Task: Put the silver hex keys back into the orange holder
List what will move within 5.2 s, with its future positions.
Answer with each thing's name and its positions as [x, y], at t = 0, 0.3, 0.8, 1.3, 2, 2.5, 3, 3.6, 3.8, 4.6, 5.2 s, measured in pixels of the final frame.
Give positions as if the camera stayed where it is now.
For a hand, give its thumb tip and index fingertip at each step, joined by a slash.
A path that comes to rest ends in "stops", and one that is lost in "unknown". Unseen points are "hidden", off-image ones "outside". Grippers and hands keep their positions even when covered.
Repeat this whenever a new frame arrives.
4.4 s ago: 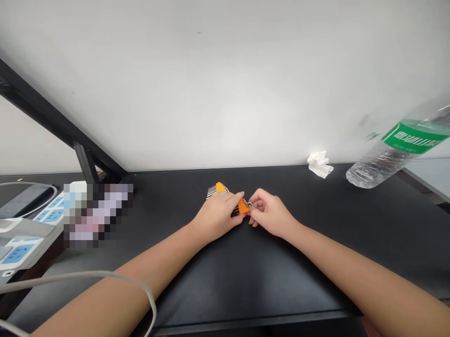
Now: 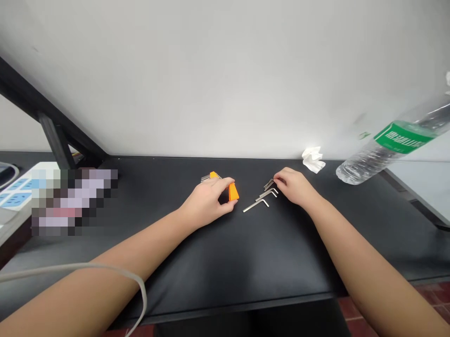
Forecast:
right hand: [277, 179]/[274, 182] [277, 179]/[273, 183] [281, 184]/[279, 185] [285, 183]/[282, 184] [284, 186]/[281, 189] [291, 182]/[287, 184] [286, 180]/[279, 184] [280, 181]/[272, 185] [281, 180]/[273, 184] [283, 184]/[272, 184] [262, 209]/[260, 200]

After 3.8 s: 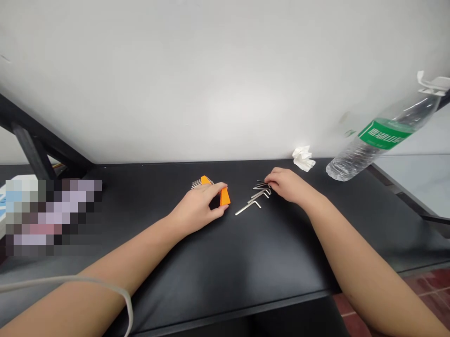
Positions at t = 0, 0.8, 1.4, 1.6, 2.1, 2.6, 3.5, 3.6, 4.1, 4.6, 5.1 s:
orange hex key holder: [225, 197] [225, 196] [225, 195] [225, 195] [223, 192] [222, 190] [226, 194] [230, 199] [231, 206] [226, 204] [224, 202]
largest silver hex key: [247, 207] [247, 207] [239, 210] [235, 211] [235, 210] [238, 210] [238, 200] [230, 208] [232, 215] [224, 214] [219, 210]
left hand: [225, 205]/[227, 188] [225, 204]/[227, 188] [226, 204]/[228, 186] [226, 203]/[228, 186] [225, 202]/[223, 183] [223, 199]/[224, 182] [228, 207]/[228, 183] [230, 212]/[232, 188] [230, 215]/[236, 193] [227, 212]/[228, 193] [224, 211]/[227, 194]
right hand: [272, 181]/[265, 185] [274, 185]/[264, 186] [253, 212]/[251, 203] [248, 214]/[246, 208] [248, 210]/[245, 209] [252, 208]/[251, 212] [247, 201]/[239, 201] [240, 209]/[235, 206] [233, 213]/[236, 213] [236, 213]/[239, 220] [253, 208]/[254, 215]

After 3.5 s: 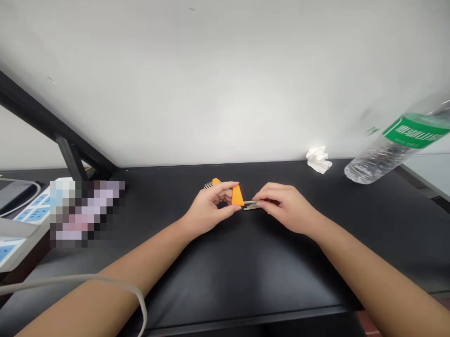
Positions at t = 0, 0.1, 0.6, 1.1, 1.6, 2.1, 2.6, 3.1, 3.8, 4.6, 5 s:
orange hex key holder: [238, 196] [242, 201] [243, 208] [238, 206] [235, 204] [236, 205] [241, 210] [238, 206] stops
largest silver hex key: [250, 202] [242, 210] [244, 217] [236, 216] [231, 212] [231, 214] [235, 219] hidden hidden hidden hidden
large silver hex key: hidden hidden hidden hidden [254, 210] [249, 205] [238, 215] [235, 212] hidden hidden hidden
left hand: [240, 209]/[240, 185] [242, 214]/[244, 190] [243, 217]/[248, 195] [239, 214]/[240, 195] [236, 213]/[239, 196] [237, 215]/[240, 196] [241, 216]/[245, 202] [239, 214]/[242, 196] stops
right hand: [259, 203]/[251, 204] [252, 211]/[247, 209] [245, 215]/[248, 215] [248, 216]/[251, 222] [266, 211]/[267, 217] [264, 203]/[261, 209] [256, 216]/[246, 213] [254, 214]/[247, 214] [269, 209]/[268, 213] [263, 203]/[257, 208] [264, 203]/[259, 208]

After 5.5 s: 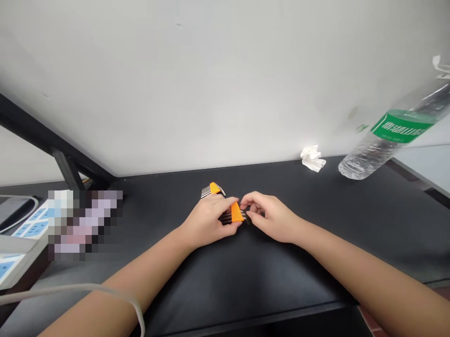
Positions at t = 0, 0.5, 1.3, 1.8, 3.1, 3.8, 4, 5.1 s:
silver hex key: hidden [254, 203] [244, 206] [243, 212] hidden hidden hidden hidden
silver hex key: hidden hidden hidden hidden [255, 205] [244, 208] [244, 207] [242, 211]
right hand: [250, 213]/[240, 211] [264, 202]/[261, 207] [258, 207]/[255, 211] [251, 211]/[242, 212] [266, 202]/[266, 208] [257, 210]/[257, 216] [258, 209]/[257, 216] [240, 205]/[244, 213]

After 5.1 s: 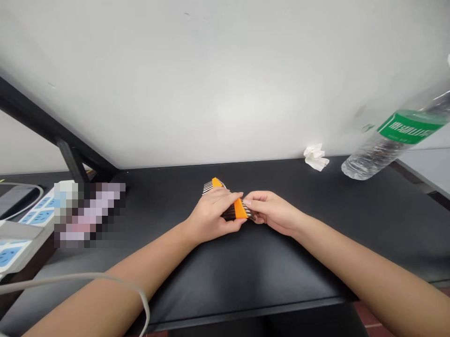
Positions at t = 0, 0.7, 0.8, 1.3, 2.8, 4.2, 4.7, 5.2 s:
orange hex key holder: [240, 209] [238, 198] [237, 201] [235, 198] [239, 205] [242, 211] [241, 210] [245, 217]
small silver hex key: hidden hidden hidden [258, 196] [248, 201] hidden hidden hidden
left hand: [243, 215]/[247, 195] [241, 208]/[240, 186] [239, 208]/[239, 190] [237, 206]/[237, 189] [240, 213]/[244, 195] [243, 219]/[247, 199] [242, 218]/[247, 199] [245, 221]/[250, 207]
right hand: [244, 200]/[248, 209] [241, 207]/[234, 204] [250, 204]/[241, 196] [268, 196]/[265, 201] [256, 201]/[255, 205] [260, 208]/[255, 213] [260, 207]/[255, 212] [247, 212]/[256, 209]

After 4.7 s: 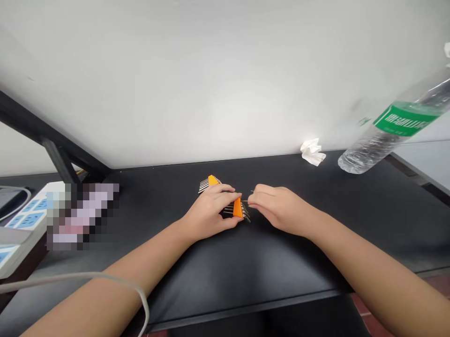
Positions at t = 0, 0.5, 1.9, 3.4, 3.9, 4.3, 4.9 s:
smallest silver hex key: [252, 191] hidden [259, 198] [246, 204] [241, 204] [242, 200] hidden
left hand: [239, 216]/[243, 196] [241, 218]/[246, 205] [237, 216]/[247, 197] [242, 220]/[244, 201] [243, 222]/[246, 204] [242, 219]/[247, 200] [239, 216]/[242, 202]
right hand: [256, 204]/[251, 209] [243, 210]/[252, 206] [268, 203]/[269, 205] [258, 205]/[253, 212] [240, 205]/[247, 209] [244, 204]/[243, 211] [244, 213]/[242, 212]

